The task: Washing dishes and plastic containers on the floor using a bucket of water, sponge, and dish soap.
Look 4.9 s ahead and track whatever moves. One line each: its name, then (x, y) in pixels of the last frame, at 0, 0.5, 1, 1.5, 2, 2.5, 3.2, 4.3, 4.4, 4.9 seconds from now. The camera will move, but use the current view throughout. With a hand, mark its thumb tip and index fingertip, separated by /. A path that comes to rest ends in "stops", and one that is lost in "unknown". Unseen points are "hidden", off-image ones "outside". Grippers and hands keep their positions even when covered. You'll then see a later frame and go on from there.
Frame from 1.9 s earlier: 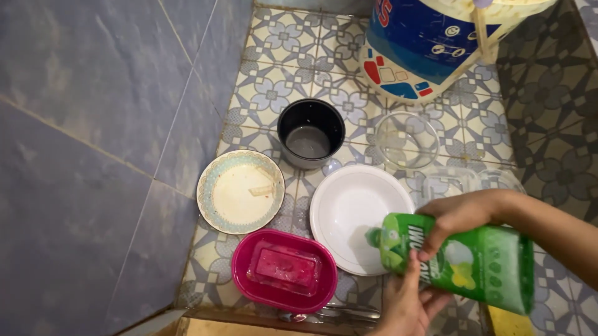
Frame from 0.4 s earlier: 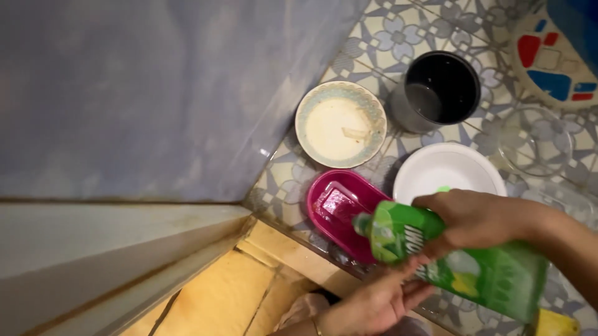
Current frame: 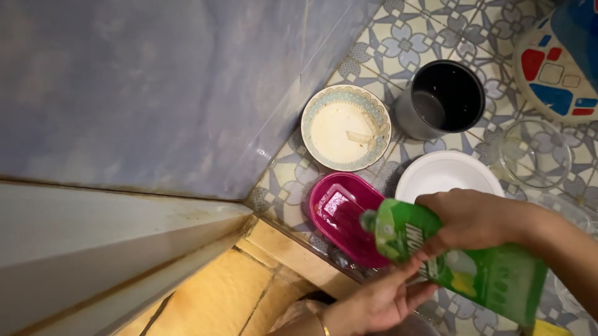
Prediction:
green dish soap pouch: (458, 258) (482, 223) (446, 145) (447, 136) (565, 99) (578, 107) (575, 145) outside outside outside
left hand: (417, 262)/(431, 258) (438, 225)/(439, 210) (407, 148)/(408, 141) (409, 139)/(411, 132) (544, 108)/(550, 105) (542, 114)/(555, 113) (558, 128)/(552, 134) (590, 200)/(584, 213) (592, 204)/(584, 215) outside
right hand: (424, 265)/(425, 228) (450, 217)/(436, 187) (412, 136)/(413, 121) (413, 129)/(410, 108) (560, 107)/(533, 86) (557, 99)/(534, 91) (565, 133)/(545, 116) outside/(577, 201) (594, 199)/(577, 205) outside

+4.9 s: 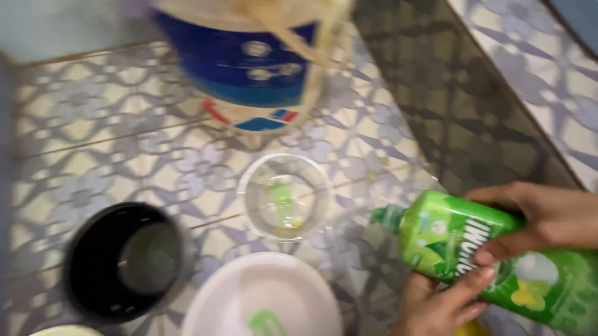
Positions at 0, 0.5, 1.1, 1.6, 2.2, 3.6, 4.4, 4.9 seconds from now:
green dish soap pouch: (500, 261) (536, 222) (552, 237) outside outside outside outside outside
yellow and green sponge: (472, 329) (472, 329) (472, 329) (472, 329) (472, 329) (500, 286) outside outside
large white bowl: (263, 306) (263, 306) (263, 306) (263, 306) (263, 306) (263, 306) (282, 303) (277, 314)
left hand: (483, 275)/(467, 249) (487, 268)/(481, 250) (523, 272)/(508, 247) (580, 285)/(577, 273) (548, 306)/(535, 286) outside (221, 325)/(210, 308) outside/(216, 298)
right hand: (479, 261)/(446, 224) (490, 247)/(470, 216) (514, 255)/(498, 224) (593, 267)/(592, 234) (590, 293)/(569, 239) (489, 281)/(479, 270) outside/(253, 330) outside/(239, 320)

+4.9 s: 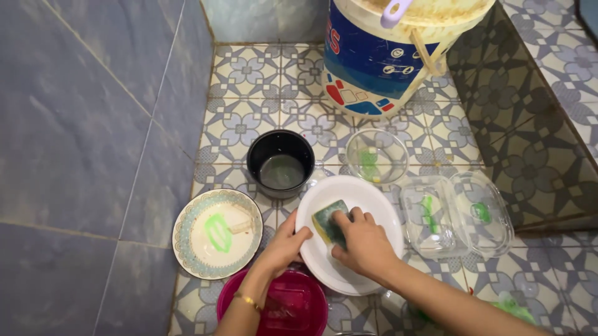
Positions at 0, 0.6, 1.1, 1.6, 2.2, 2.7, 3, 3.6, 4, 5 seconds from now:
yellow and green sponge: (332, 222) (350, 170) (357, 234) (383, 219) (380, 169) (367, 167) (398, 219) (365, 165) (412, 187) (440, 234)
large white bowl: (349, 234) (378, 203) (366, 217) (358, 219) (367, 218) (379, 222) (365, 213) (382, 222) (373, 219) (363, 215)
left hand: (310, 231)/(311, 210) (309, 190)/(322, 183) (300, 204)/(315, 197) (292, 206)/(306, 196) (302, 204)/(313, 200) (313, 207)/(325, 201) (301, 200)/(313, 195) (316, 205)/(330, 202) (309, 204)/(321, 200) (364, 212)/(357, 212)
right hand: (336, 252)/(335, 217) (370, 214)/(354, 180) (383, 246)/(360, 226) (391, 236)/(373, 219) (380, 193)/(375, 184) (372, 198)/(367, 179) (399, 247)/(387, 230) (363, 179)/(364, 159) (397, 201)/(403, 189) (429, 260)/(439, 215)

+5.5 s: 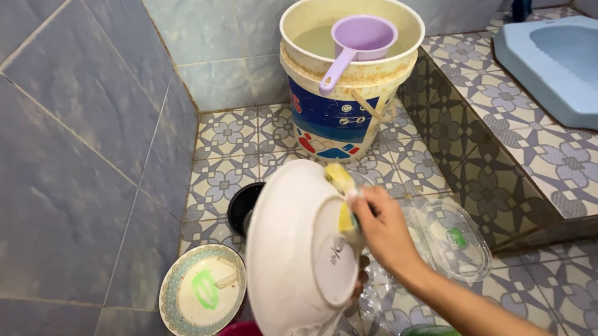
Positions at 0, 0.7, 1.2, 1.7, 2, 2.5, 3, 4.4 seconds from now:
yellow and green sponge: (345, 201) (318, 291) (372, 295) (396, 234) (412, 227) (398, 237) (377, 242) (268, 249)
large white bowl: (317, 249) (294, 250) (330, 259) (331, 267) (329, 277) (332, 278) (325, 277) (305, 301)
cream bowl with blue patterned rim: (203, 290) (203, 290) (203, 290) (203, 290) (203, 290) (203, 290) (203, 290) (272, 276)
right hand: (354, 201)/(348, 207) (328, 308)/(321, 280) (364, 253)/(354, 253) (399, 220)/(394, 233) (418, 215)/(410, 224) (405, 220)/(396, 229) (382, 225)/(377, 234) (284, 273)/(266, 251)

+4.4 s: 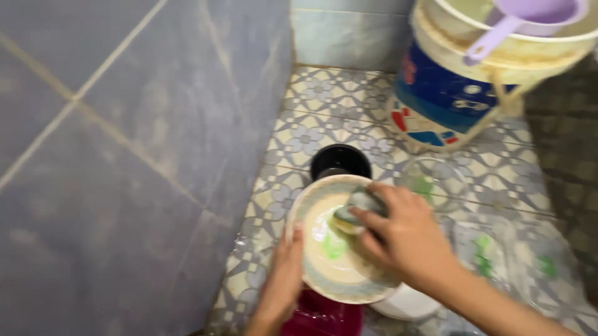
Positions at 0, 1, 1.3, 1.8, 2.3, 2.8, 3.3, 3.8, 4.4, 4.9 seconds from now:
yellow and green sponge: (358, 211) (401, 248) (439, 253) (432, 270) (409, 259) (436, 214) (408, 261) (403, 275) (434, 230) (442, 247)
cream bowl with blue patterned rim: (346, 239) (431, 257) (425, 256) (430, 257) (443, 260) (440, 272) (444, 273) (438, 257) (421, 255) (431, 260)
left hand: (295, 226)/(303, 221) (372, 224)/(373, 218) (375, 226)/(375, 216) (381, 230)/(379, 216) (379, 228)/(379, 220) (386, 233)/(386, 222) (377, 232)/(378, 223) (382, 232)/(379, 216) (375, 231)/(372, 214) (383, 235)/(382, 217)
right hand: (368, 239)/(354, 213) (402, 267)/(398, 254) (442, 262)/(442, 248) (435, 277)/(438, 276) (417, 247)/(413, 240) (441, 253)/(447, 244) (411, 268)/(406, 261) (405, 272)/(406, 273) (443, 248)/(441, 240) (442, 261)/(439, 249)

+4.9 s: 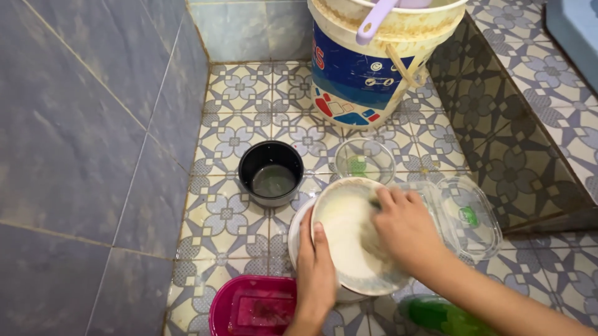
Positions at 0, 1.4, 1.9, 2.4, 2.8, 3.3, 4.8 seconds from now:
yellow and green sponge: (376, 219) (357, 273) (371, 247) (370, 192) (370, 217) (402, 218) (338, 222)
cream bowl with blue patterned rim: (363, 236) (349, 232) (340, 230) (357, 241) (353, 237) (342, 230) (294, 217)
left hand: (317, 223)/(315, 205) (304, 219)/(301, 201) (299, 219)/(296, 202) (310, 225)/(310, 210) (308, 220)/(309, 208) (310, 229)/(321, 228) (350, 289)/(364, 285)
right hand: (378, 232)/(373, 222) (367, 274)/(358, 268) (388, 256)/(379, 253) (380, 216)/(369, 204) (376, 240)/(373, 232) (415, 233)/(408, 233) (342, 236)/(338, 207)

